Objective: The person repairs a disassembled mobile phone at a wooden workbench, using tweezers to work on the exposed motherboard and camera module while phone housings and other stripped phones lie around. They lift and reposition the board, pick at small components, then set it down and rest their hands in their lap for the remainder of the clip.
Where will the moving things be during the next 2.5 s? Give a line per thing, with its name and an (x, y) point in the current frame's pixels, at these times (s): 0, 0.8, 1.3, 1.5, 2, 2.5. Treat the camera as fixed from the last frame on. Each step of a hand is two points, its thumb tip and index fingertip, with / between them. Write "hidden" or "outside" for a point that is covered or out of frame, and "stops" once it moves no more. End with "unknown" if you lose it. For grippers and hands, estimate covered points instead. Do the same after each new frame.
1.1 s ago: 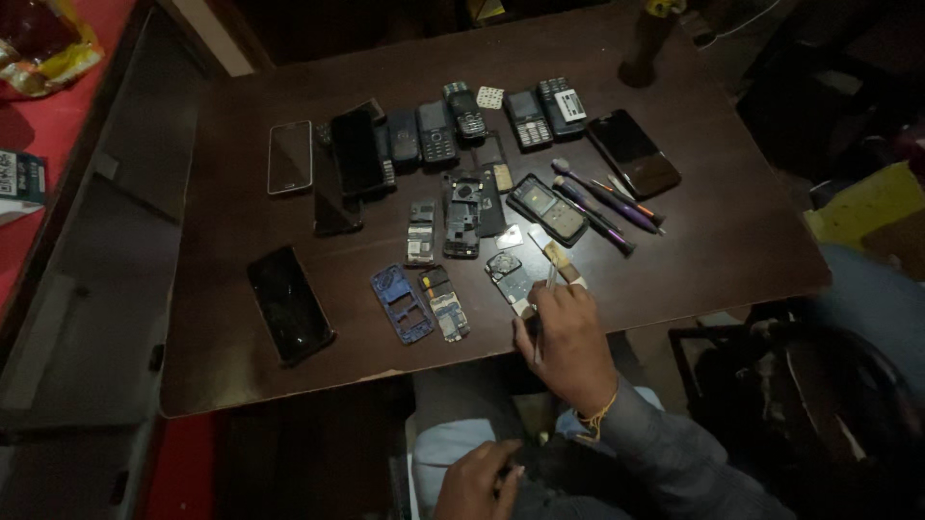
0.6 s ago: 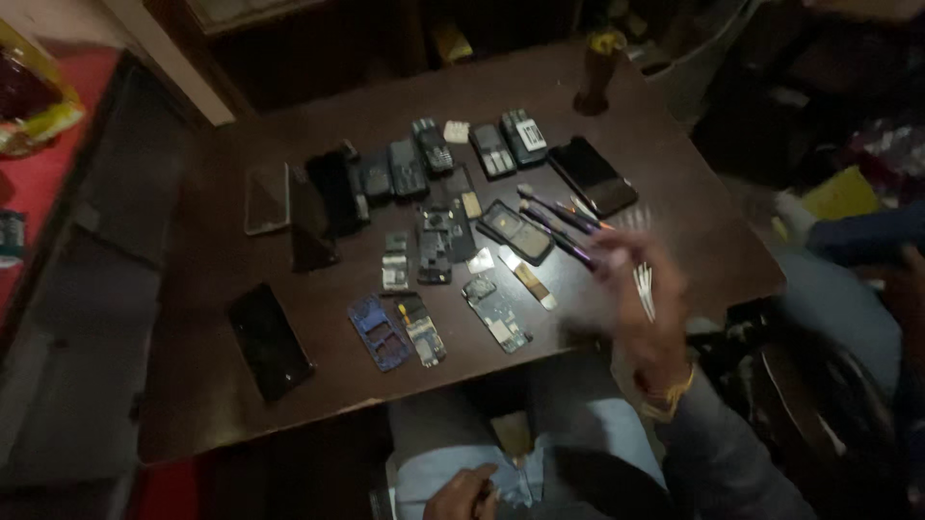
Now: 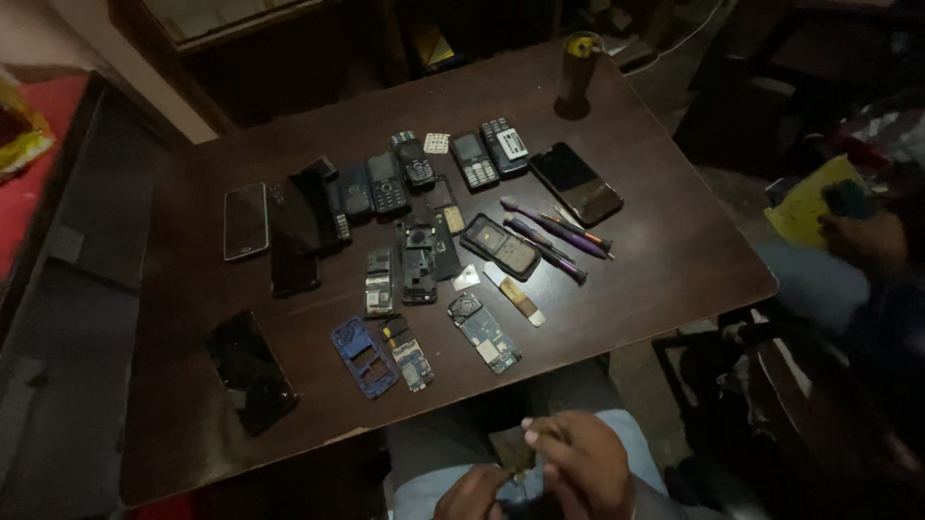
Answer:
metal tweezers: (558, 433) (513, 463) (521, 466) (525, 464) (540, 469) (534, 468)
left hand: (492, 486)/(501, 484) (515, 488)/(507, 469) (526, 492)/(526, 478) (525, 501)/(524, 483) (517, 491)/(521, 502) (520, 486)/(522, 483)
right hand: (546, 462)/(537, 440) outside/(508, 490) (527, 510)/(515, 487) (527, 501)/(516, 482) (541, 485)/(529, 462) (540, 486)/(533, 469)

